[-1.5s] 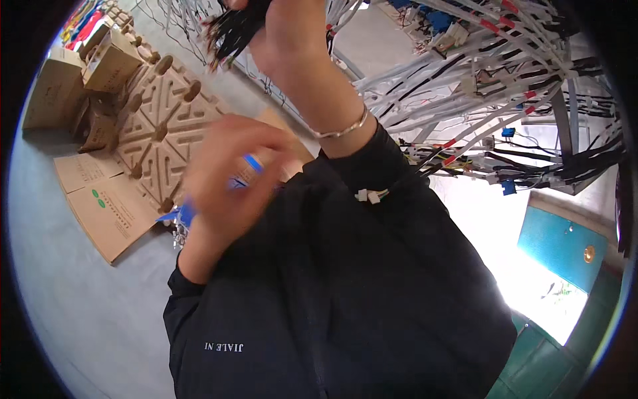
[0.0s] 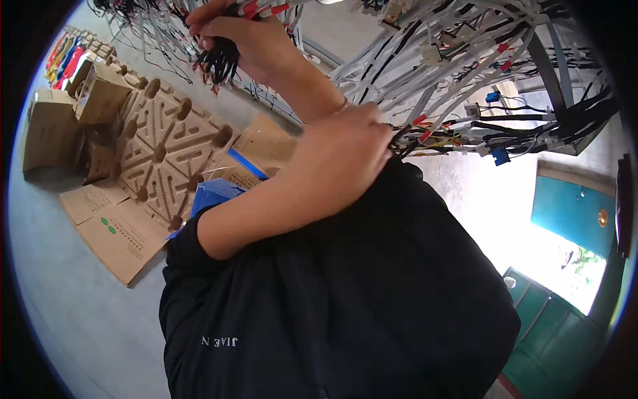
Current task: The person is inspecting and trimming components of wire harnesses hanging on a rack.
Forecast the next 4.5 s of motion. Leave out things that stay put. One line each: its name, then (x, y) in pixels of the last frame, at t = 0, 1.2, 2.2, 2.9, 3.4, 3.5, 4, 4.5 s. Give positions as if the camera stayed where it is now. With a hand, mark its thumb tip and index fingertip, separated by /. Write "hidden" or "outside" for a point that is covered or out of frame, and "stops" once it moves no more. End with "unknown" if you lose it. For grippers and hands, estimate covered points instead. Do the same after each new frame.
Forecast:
bundle of white-sleeved wire harnesses with red tape: (274, 10) (343, 50) (348, 11) (357, 5) (367, 5) (362, 6) (341, 7) (351, 6)
left hand: (391, 151)/(383, 135) (227, 117)/(225, 86) (221, 121)/(191, 53) (208, 119)/(172, 40) (196, 91)/(166, 35) (189, 71)/(170, 22) (179, 106)/(158, 78) (187, 98)/(159, 56)
right hand: (206, 21)/(194, 16) (277, 125)/(262, 94) (232, 86)/(223, 76) (203, 74)/(202, 75) (200, 65)/(194, 73) (204, 47)/(202, 51) (202, 72)/(211, 43) (205, 75)/(209, 78)

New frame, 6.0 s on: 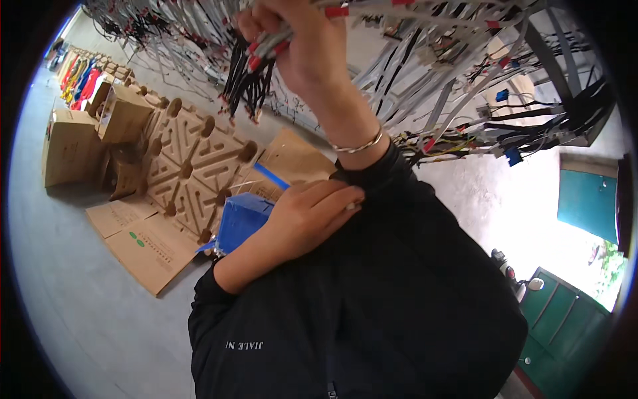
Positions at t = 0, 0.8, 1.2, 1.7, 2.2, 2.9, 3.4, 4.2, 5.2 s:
bundle of white-sleeved wire harnesses with red tape: (354, 10) (406, 52) (412, 57) (409, 52) (435, 49) (396, 49) (395, 44) (397, 50) (415, 45)
left hand: (352, 210)/(359, 191) (270, 159)/(240, 118) (276, 145)/(252, 91) (270, 132)/(247, 59) (281, 129)/(278, 78) (267, 141)/(264, 52) (243, 144)/(248, 50) (261, 152)/(267, 56) (240, 193)/(210, 163)
right hand: outside (346, 128)/(323, 92) (363, 147)/(328, 106) (336, 133)/(317, 103) (361, 118)/(343, 90) (298, 89)/(275, 99) (293, 99)/(283, 103) (299, 105)/(290, 116) (317, 55)/(314, 77)

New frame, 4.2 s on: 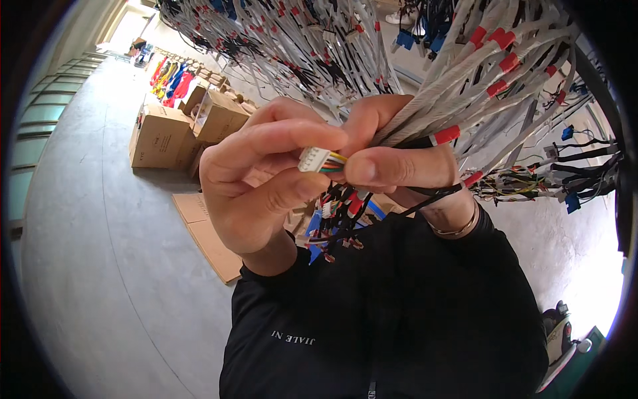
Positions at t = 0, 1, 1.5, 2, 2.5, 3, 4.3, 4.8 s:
bundle of white-sleeved wire harnesses with red tape: (451, 98) (498, 83) (501, 85) (550, 138) (531, 140) stops
left hand: (322, 197)/(326, 131) (315, 216)/(293, 191) (323, 205)/(299, 184) (397, 218)/(395, 206) (326, 229)/(325, 226) (229, 272)/(224, 269) (143, 145)/(141, 143) (177, 145)/(178, 143)
right hand: (349, 167)/(349, 169) (369, 121)/(372, 134) (377, 124)/(375, 131) (525, 183)/(479, 147) (476, 192)/(475, 188) (347, 142)/(347, 142) (212, 120)/(214, 120) (218, 114)/(222, 113)

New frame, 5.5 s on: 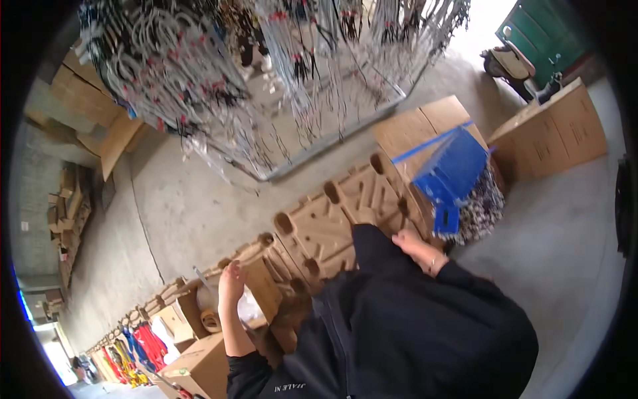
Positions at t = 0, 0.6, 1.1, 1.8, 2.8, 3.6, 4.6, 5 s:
red-handled scissors: hidden hidden hidden hidden hidden outside (345, 59) (426, 92)
left hand: (247, 271)/(239, 260) (343, 161)/(335, 155) (341, 137)/(344, 139) (398, 146)/(388, 139) (375, 118)/(367, 118) (384, 164)/(382, 166) (374, 141)/(369, 136) (408, 101)/(402, 103)
right hand: (393, 238)/(399, 242) (419, 186)/(419, 190) (425, 141)/(427, 136) (431, 102)/(424, 101) (345, 50)/(338, 40) outside (338, 65)/(338, 69) (423, 93)/(421, 89)

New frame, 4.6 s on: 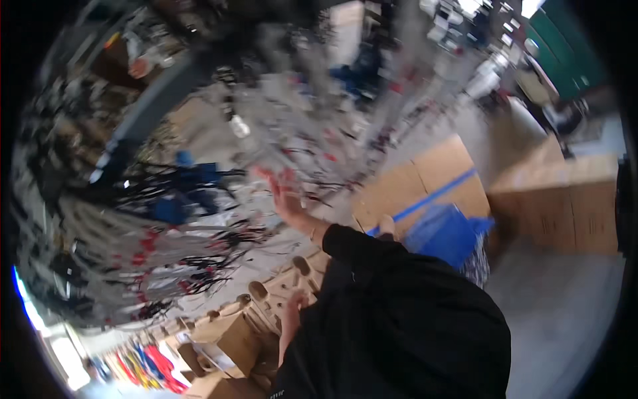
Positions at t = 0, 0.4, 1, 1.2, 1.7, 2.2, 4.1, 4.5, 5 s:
red-handled scissors: (279, 182) (380, 256) (462, 206) (478, 186) (517, 145) (543, 108) (534, 73) (528, 74) (528, 66)
left hand: (307, 303)/(304, 293) (359, 251)/(355, 243) (454, 205)/(453, 202) (474, 201)/(479, 196) (490, 155)/(494, 148) (510, 25)/outside (510, 75)/(498, 66) (509, 69)/(492, 67) (508, 81)/(502, 73)
right hand: (272, 187)/(276, 186) (381, 246)/(379, 239) (449, 220)/(444, 210) (466, 198)/(461, 191) (503, 146)/(501, 149) (527, 109)/(525, 98) (515, 76)/(514, 66) (515, 80)/(509, 71) (511, 82)/(505, 54)

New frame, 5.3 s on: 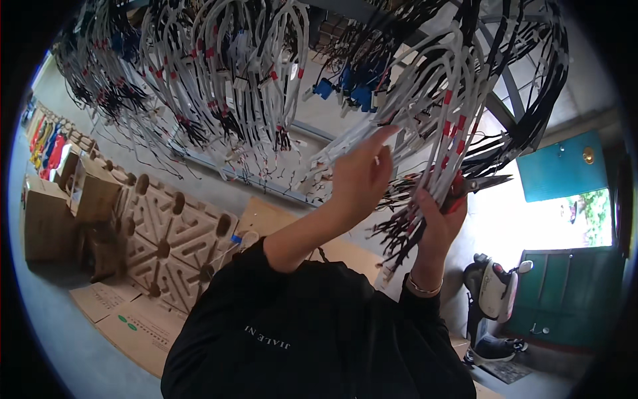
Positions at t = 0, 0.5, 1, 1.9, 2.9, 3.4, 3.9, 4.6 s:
bundle of white-sleeved wire harnesses with red tape: (447, 155) (464, 161) (461, 162) (451, 163) (444, 156) (429, 143) (430, 122) (430, 122)
red-handled scissors: (465, 188) (477, 198) (474, 196) (467, 189) (445, 194) (442, 197) (402, 164) (393, 160)
long white and black harness lead: hidden (383, 127) (373, 136) (357, 161) (300, 220) (303, 220) (310, 207) (302, 209)
left hand: (383, 155)/(390, 131) (374, 107)/(375, 94) (372, 129)/(375, 124) (359, 165)/(371, 163) (325, 195)/(337, 203) (325, 200)/(338, 208) (315, 192)/(324, 190) (264, 263)/(264, 249)
right hand: (422, 191)/(442, 170) (447, 211)/(455, 179) (440, 210)/(451, 177) (431, 199)/(441, 174) (429, 181)/(434, 166) (410, 179)/(416, 180) (362, 149)/(378, 148) (357, 146)/(377, 144)

